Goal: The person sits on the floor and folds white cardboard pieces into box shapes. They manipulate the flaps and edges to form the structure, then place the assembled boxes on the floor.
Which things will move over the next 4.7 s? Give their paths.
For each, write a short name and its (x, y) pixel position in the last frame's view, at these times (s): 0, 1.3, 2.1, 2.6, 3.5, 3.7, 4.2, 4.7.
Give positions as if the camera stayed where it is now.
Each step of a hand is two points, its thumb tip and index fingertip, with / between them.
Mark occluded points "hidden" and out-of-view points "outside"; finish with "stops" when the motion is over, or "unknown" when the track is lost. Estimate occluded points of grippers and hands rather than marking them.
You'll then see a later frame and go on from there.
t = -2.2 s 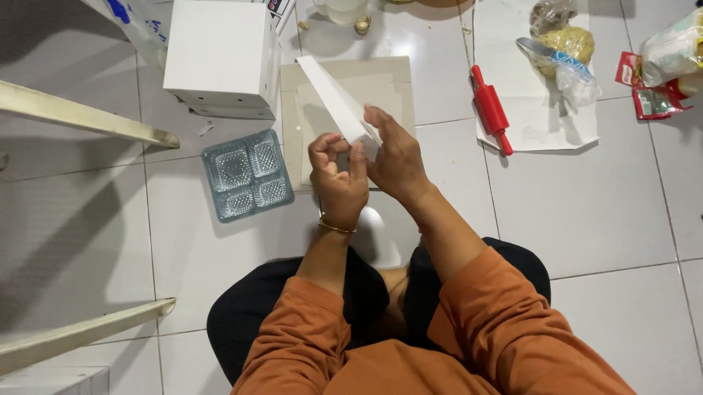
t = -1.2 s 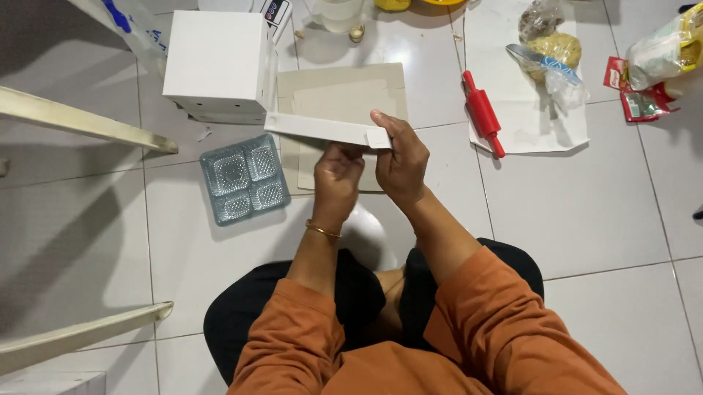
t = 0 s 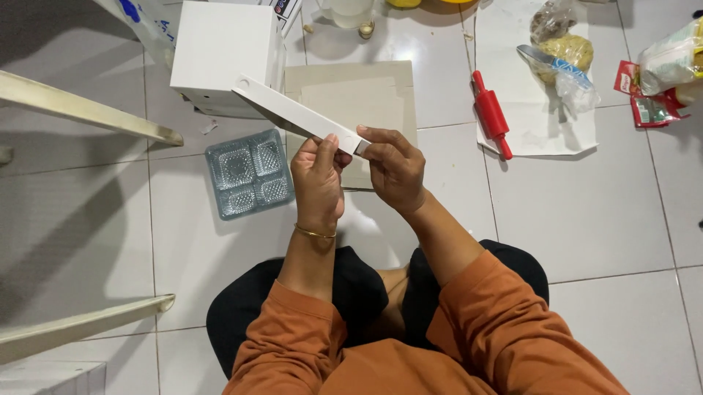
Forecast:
white cardboard box lid: (299, 116) (335, 71) (351, 113) (335, 119) (316, 125) (320, 121) (311, 127) (323, 114)
left hand: (332, 135)/(337, 143) (375, 153)/(374, 127) (368, 155)/(365, 152) (371, 162)/(369, 145) (370, 157)/(365, 146) (368, 155)/(363, 146) stops
right hand: (371, 144)/(363, 157) (370, 132)/(373, 127) (379, 148)/(378, 156) (377, 148)/(378, 153) (375, 150)/(376, 151) (373, 147)/(374, 150) (369, 151)/(370, 150) (365, 157)/(366, 149)

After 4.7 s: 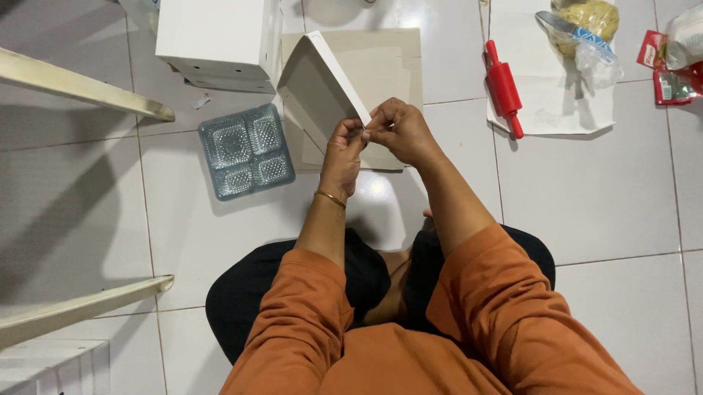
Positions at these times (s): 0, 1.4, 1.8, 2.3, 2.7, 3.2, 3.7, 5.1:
white cardboard box lid: (323, 90) (378, 160) (362, 139) (370, 52) (382, 8) (403, 4) stops
large cardboard box blank with slits: (406, 42) (406, 42) (406, 42) (406, 42) (406, 42) (406, 42) (406, 42) (292, 96)
small flat cardboard blanks: (371, 83) (371, 83) (371, 83) (371, 83) (371, 83) (353, 90) (365, 93) (368, 89)
left hand: (369, 131)/(365, 123) (314, 136)/(308, 115) (323, 132)/(312, 115) (330, 122)/(300, 107) (356, 178)/(339, 123) (350, 136)/(317, 114) (332, 128)/(310, 109) (282, 138)/(266, 115)
right hand: (367, 136)/(368, 128) (428, 98)/(430, 71) (418, 108)/(417, 90) (408, 89)/(407, 90) (423, 57)/(419, 60) (406, 99)/(430, 93) (411, 109)/(423, 110) (410, 108)/(417, 110)

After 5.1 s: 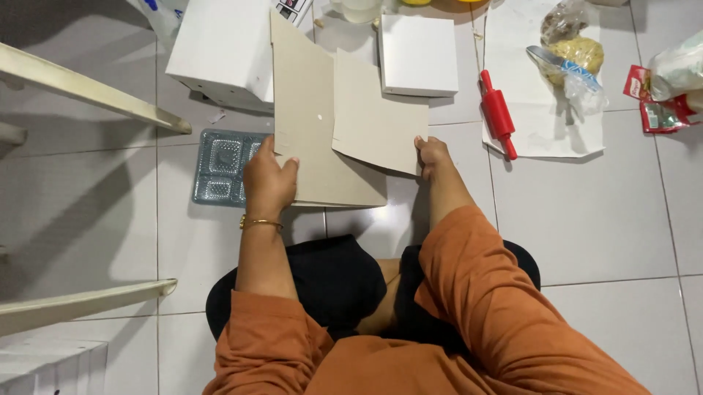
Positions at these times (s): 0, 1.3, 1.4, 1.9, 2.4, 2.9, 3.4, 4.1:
large cardboard box blank with slits: (308, 123) (362, 122) (363, 121) (361, 119) (363, 115) (324, 107) (327, 117) (354, 131)
large cardboard box blank: (341, 202) (366, 192) (361, 184) (336, 140) (302, 81) (406, 119) (394, 163) (367, 208)
left hand: (295, 161)/(281, 139) (318, 166)/(293, 148) (325, 173)/(293, 151) (332, 165)/(296, 149) (323, 144)/(314, 129) (294, 138)/(282, 117) (298, 140)/(282, 121) (314, 159)/(304, 148)
right hand: (417, 137)/(423, 139) (419, 129)/(433, 114) (420, 131)/(435, 114) (421, 130)/(434, 113) (380, 128)/(401, 113) (423, 126)/(445, 115) (419, 151)/(420, 145) (441, 125)/(449, 117)

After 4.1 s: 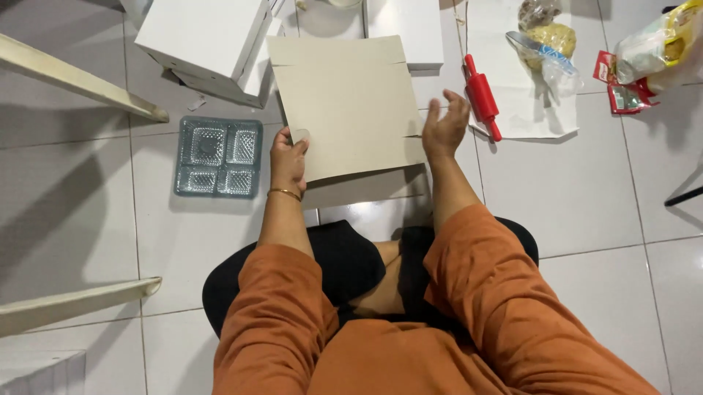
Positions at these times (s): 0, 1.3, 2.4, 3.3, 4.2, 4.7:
large cardboard box blank with slits: (348, 108) (353, 124) (344, 113) (347, 114) (343, 116) (358, 93)
left hand: (306, 138)/(295, 127) (338, 177)/(342, 178) (353, 181)/(346, 153) (343, 196)/(338, 160) (365, 179)/(358, 138) (421, 67)/(360, 55)
right hand: (436, 101)/(444, 92) (384, 171)/(384, 169) (358, 184)/(356, 155) (343, 194)/(343, 160) (394, 150)/(412, 133) (366, 132)/(370, 147)

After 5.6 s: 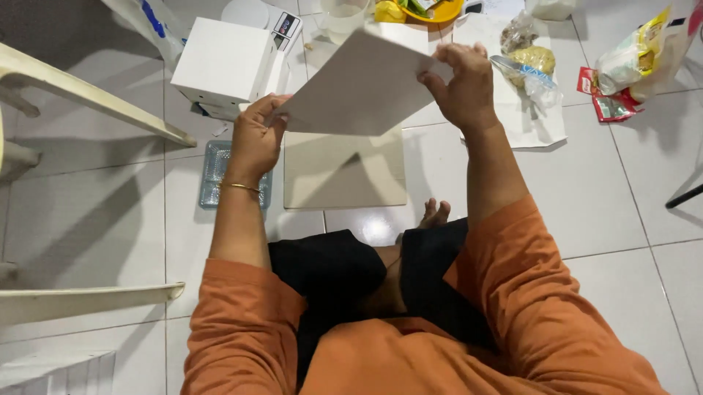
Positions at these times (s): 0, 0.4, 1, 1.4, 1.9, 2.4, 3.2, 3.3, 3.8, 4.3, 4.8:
large cardboard box blank with slits: (357, 88) (345, 132) (346, 138) (342, 127) (346, 129) (343, 126) (338, 122) (334, 122) (359, 105) (355, 119) (351, 135)
left hand: (291, 106)/(298, 101) (346, 180)/(350, 144) (331, 190)/(337, 184) (333, 170)/(313, 166) (347, 175)/(347, 165) (344, 194)/(334, 172) (388, 178)/(371, 131) (389, 177)/(382, 134) (371, 153)/(380, 150) (324, 178)/(319, 159) (340, 187)/(341, 189)
right hand: (421, 77)/(438, 60) (364, 161)/(362, 155) (381, 179)/(384, 177) (381, 162)/(396, 135) (355, 191)/(351, 165) (369, 182)/(384, 155) (393, 141)/(397, 145) (381, 138)/(387, 148) (388, 115)/(391, 117) (373, 156)/(370, 144) (369, 194)/(367, 180)

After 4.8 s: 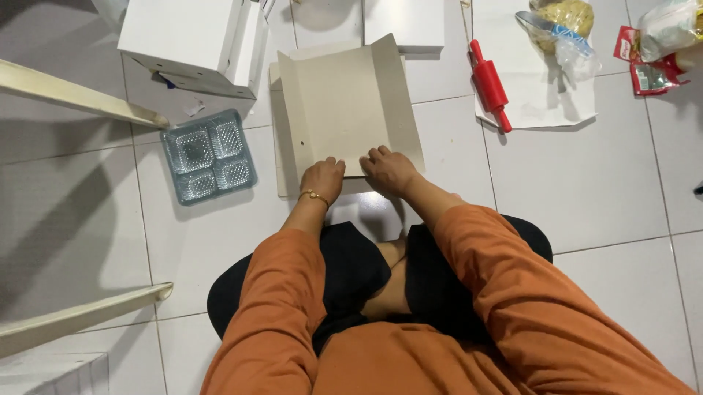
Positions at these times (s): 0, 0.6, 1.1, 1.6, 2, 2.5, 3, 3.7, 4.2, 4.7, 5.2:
large cardboard box blank with slits: (348, 112) (335, 100) (343, 105) (340, 103) (341, 102) (340, 102) (341, 99) (340, 101) (336, 96) (342, 72) (371, 124)
left hand: (336, 172)/(337, 174) (332, 159)/(331, 153) (330, 156)/(311, 133) (333, 163)/(296, 117) (335, 160)/(288, 112) (333, 158)/(289, 111) (332, 156)/(285, 116) (323, 159)/(285, 120) (317, 155)/(266, 120) (354, 67)/(342, 66) (346, 138)/(366, 140)
right hand: (369, 179)/(366, 163) (388, 139)/(383, 125) (382, 155)/(374, 139) (377, 148)/(383, 118) (364, 155)/(383, 116) (361, 150)/(392, 108) (328, 185)/(328, 154) (363, 182)/(379, 146) (393, 120)/(403, 115) (355, 166)/(358, 160) (412, 89)/(424, 61)

